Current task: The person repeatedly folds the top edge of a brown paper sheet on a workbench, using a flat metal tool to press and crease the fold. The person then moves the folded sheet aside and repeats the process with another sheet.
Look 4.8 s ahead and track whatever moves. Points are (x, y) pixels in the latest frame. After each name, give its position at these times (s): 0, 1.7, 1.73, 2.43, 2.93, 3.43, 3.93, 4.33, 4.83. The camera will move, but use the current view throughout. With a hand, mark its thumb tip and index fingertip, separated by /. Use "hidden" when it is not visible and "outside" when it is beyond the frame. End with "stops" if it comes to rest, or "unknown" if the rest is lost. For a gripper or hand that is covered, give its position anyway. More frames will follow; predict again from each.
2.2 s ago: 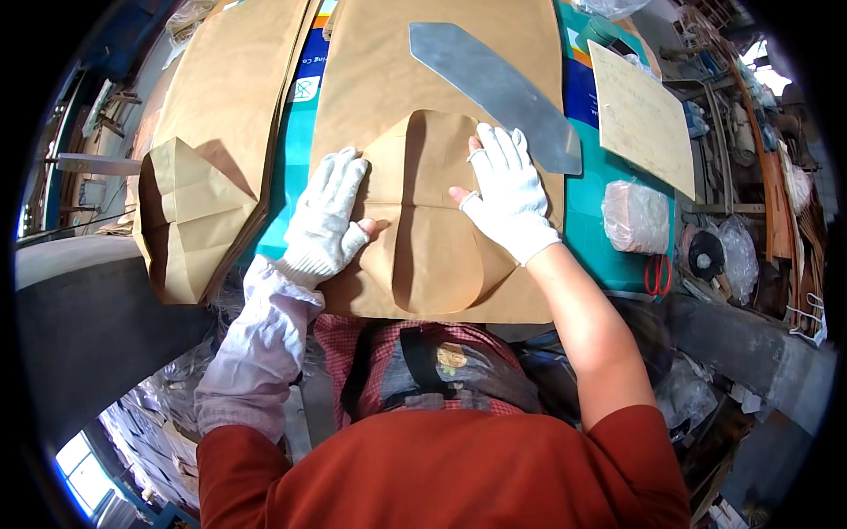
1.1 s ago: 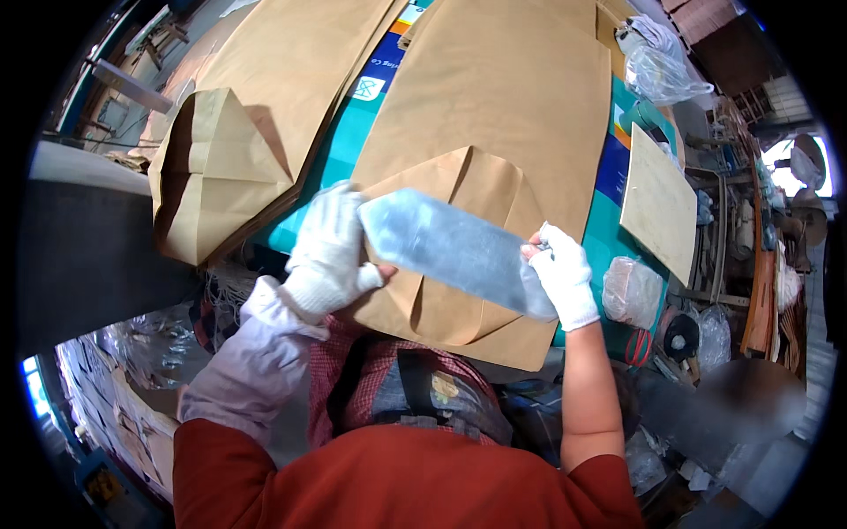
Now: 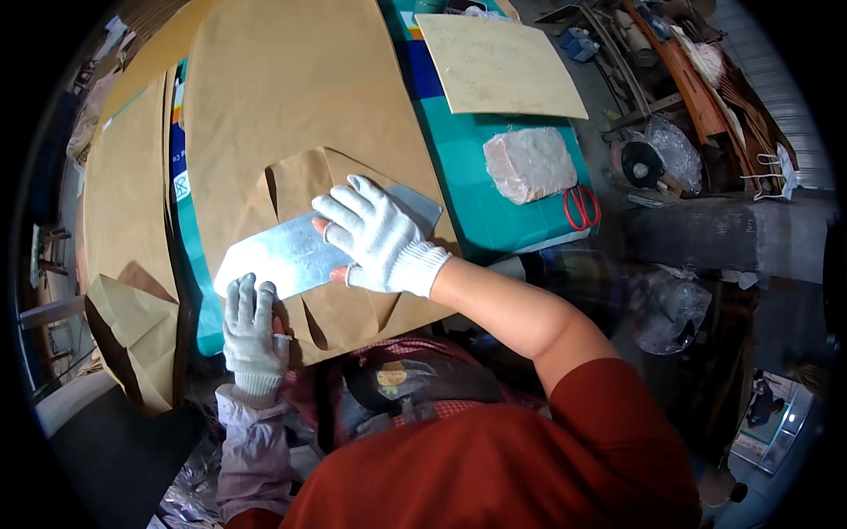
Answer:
flat pointed metal plate: (322, 246) (316, 239) (315, 240) (317, 116) (342, 104) stops
brown paper bag: (302, 152) (288, 143) (288, 144) (276, 150) (100, 226) (121, 236) stops
brown paper bag: hidden hidden hidden hidden (276, 172) (276, 172) (304, 166) stops
left hand: (273, 330)/(265, 287) (319, 285)/(303, 216) (323, 282)/(305, 213) (217, 272)/(216, 265) (64, 331)/(65, 329) (92, 358)/(87, 347) (239, 277)/(231, 237) stops
right hand: (336, 276)/(321, 220) (353, 261)/(335, 212) (351, 261)/(333, 209) (386, 150)/(390, 116) (187, 247)/(172, 220) (251, 289)/(235, 255) (435, 193)/(441, 190) stops

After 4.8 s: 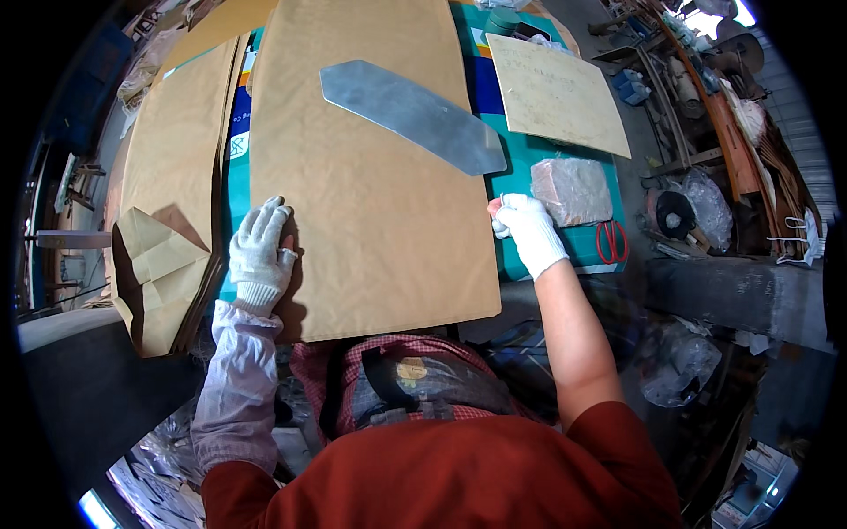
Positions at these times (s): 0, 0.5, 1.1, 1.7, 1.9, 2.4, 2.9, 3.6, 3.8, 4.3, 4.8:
brown paper bag: (367, 159) (366, 160) (367, 158) (363, 120) (359, 120) (355, 124) (359, 126) (350, 125) (344, 124) (363, 155) (364, 159)
left hand: (286, 246)/(285, 209) (285, 246)/(285, 209) (284, 246)/(285, 211) (257, 228)/(259, 232) (265, 222)/(262, 231) (268, 222)/(255, 221) (323, 235)/(301, 180) (302, 229)/(297, 166) (307, 233)/(299, 166) (312, 198)/(312, 183) (425, 270)/(438, 251)
right hand: (491, 205)/(488, 210) (489, 206)/(488, 212) (489, 210)/(488, 209) (477, 197)/(490, 205) (477, 200)/(495, 207) (422, 212)/(422, 166) (416, 217)/(422, 168) (410, 262)/(414, 207) (369, 239)/(357, 181) (497, 252)/(467, 202) (509, 202)/(469, 186)

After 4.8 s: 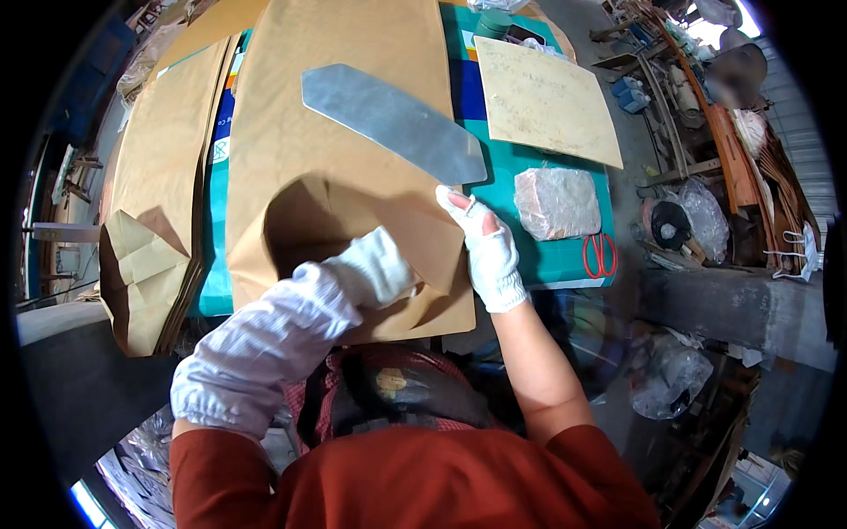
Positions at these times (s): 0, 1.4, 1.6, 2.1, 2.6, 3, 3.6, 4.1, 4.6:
flat pointed metal plate: (397, 120) (397, 120) (397, 120) (390, 112) (357, 245) (336, 242) (350, 235) (341, 240) (347, 216)
brown paper bag: (344, 165) (330, 155) (328, 154) (325, 155) (314, 154) (311, 152) (350, 146) (345, 150) (340, 144)
left hand: (404, 280)/(419, 261) (296, 263)/(274, 213) (304, 266)/(286, 211) (323, 283)/(307, 209) (289, 293)/(239, 248) (296, 305)/(287, 264) (285, 307)/(285, 265) (292, 308)/(297, 269) (304, 262)/(288, 235)
right hand: (488, 214)/(449, 195) (364, 223)/(375, 171) (365, 220)/(375, 171) (413, 148)/(448, 113) (410, 207)/(419, 205) (387, 202)/(396, 196) (354, 269)/(351, 214) (387, 249)/(376, 226) (406, 249)/(421, 214)

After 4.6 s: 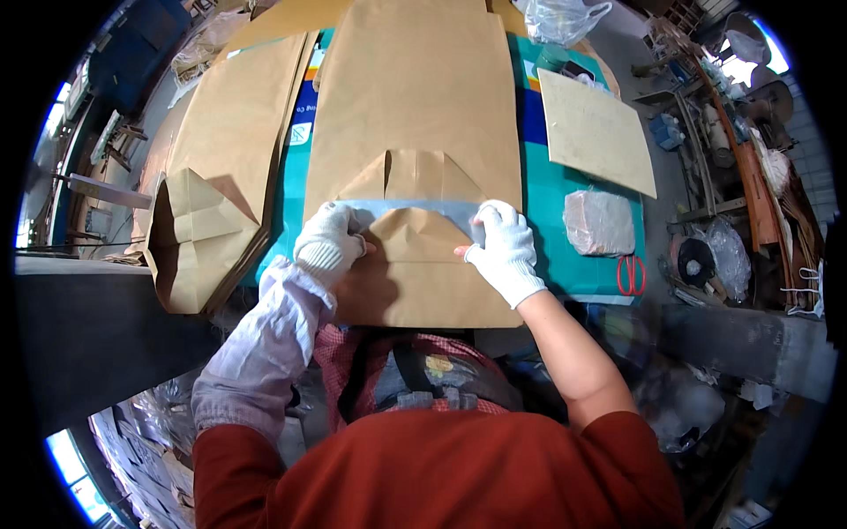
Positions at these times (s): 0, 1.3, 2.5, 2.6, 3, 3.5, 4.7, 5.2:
flat pointed metal plate: (413, 212) (411, 230) (472, 131) stops
brown paper bag: (416, 145) (416, 142) (228, 155) (230, 165) (229, 155) stops
brown paper bag: hidden hidden (397, 160) (397, 160) (397, 160) (423, 169) (413, 140) (412, 132)
left hand: (366, 248)/(353, 221) (341, 232)/(330, 195) (153, 245)/(149, 241) (165, 251)/(159, 244) (203, 243)/(198, 212) (327, 240)/(336, 202) (317, 199)/(312, 213) (402, 218)/(412, 173)
right hand: (463, 248)/(480, 219) (463, 231)/(483, 196) (260, 225)/(256, 215) (270, 238)/(265, 222) (473, 246)/(488, 213) (524, 230)/(522, 236) (506, 216)/(523, 195) (401, 219)/(405, 175)

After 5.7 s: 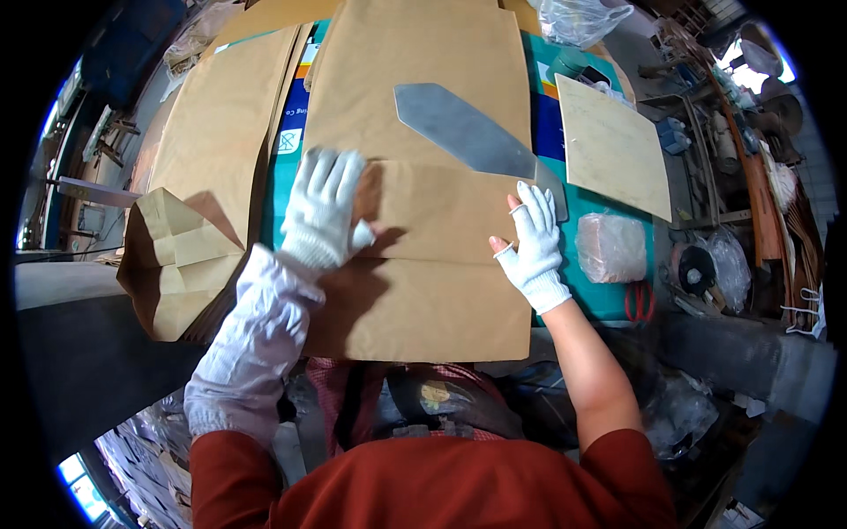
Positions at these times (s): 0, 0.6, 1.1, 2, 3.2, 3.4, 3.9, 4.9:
flat pointed metal plate: (478, 139) (478, 139) (478, 139) (478, 139) (478, 139) (472, 136) (459, 149) (399, 258)
brown paper bag: (418, 145) (410, 153) (422, 180) (419, 175) (407, 171) (409, 172) (402, 168) (409, 171)
left hand: (374, 221)/(353, 162) (355, 250)/(354, 186) (365, 222)/(373, 200) (418, 235)/(431, 192) (367, 282)/(350, 225) (377, 284)/(357, 224) (405, 253)/(386, 198) (344, 318)/(342, 272)
right hand: (490, 243)/(507, 202) (422, 274)/(425, 213) (530, 323)/(522, 253) (468, 272)/(484, 231) (448, 234)/(459, 195) (488, 181)/(510, 152) (519, 160)/(533, 155) (442, 241)/(444, 231)

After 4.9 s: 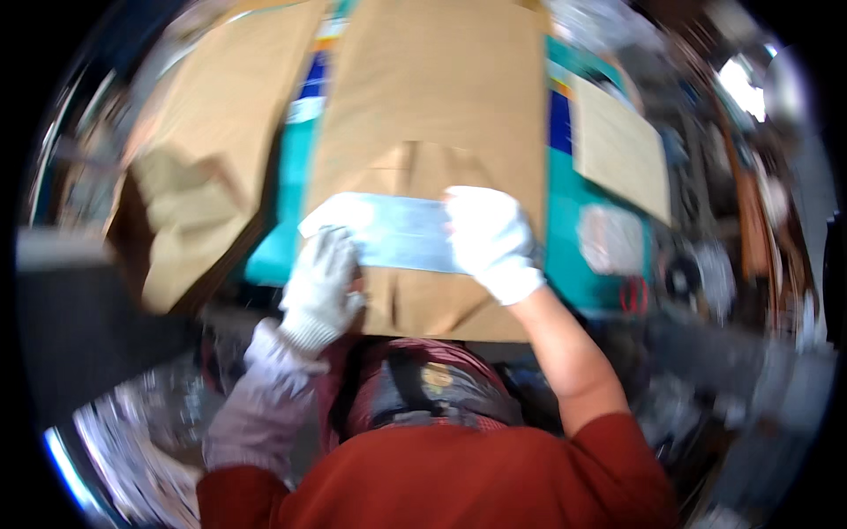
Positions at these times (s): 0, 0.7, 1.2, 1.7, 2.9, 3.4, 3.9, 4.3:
flat pointed metal plate: (410, 234) (415, 231) (418, 212) hidden (493, 132) stops
brown paper bag: (426, 148) (445, 144) (434, 142) (430, 133) (417, 145) (195, 133) (218, 134) (218, 134)
brown paper bag: hidden hidden hidden hidden hidden (412, 156) (412, 156) (433, 161)
left hand: (347, 294)/(349, 245) (350, 292)/(366, 247) (371, 251)/(359, 219) (379, 233)/(389, 202) (305, 195)/(312, 194) (114, 218)/(115, 215) (134, 217)/(134, 197) (331, 231)/(341, 193)
right hand: (453, 221)/(455, 211) (472, 248)/(458, 232) (471, 260)/(494, 216) (458, 237)/(467, 216) (512, 253)/(523, 231) (242, 196)/(233, 179) (454, 246)/(474, 208) (526, 246)/(538, 238)

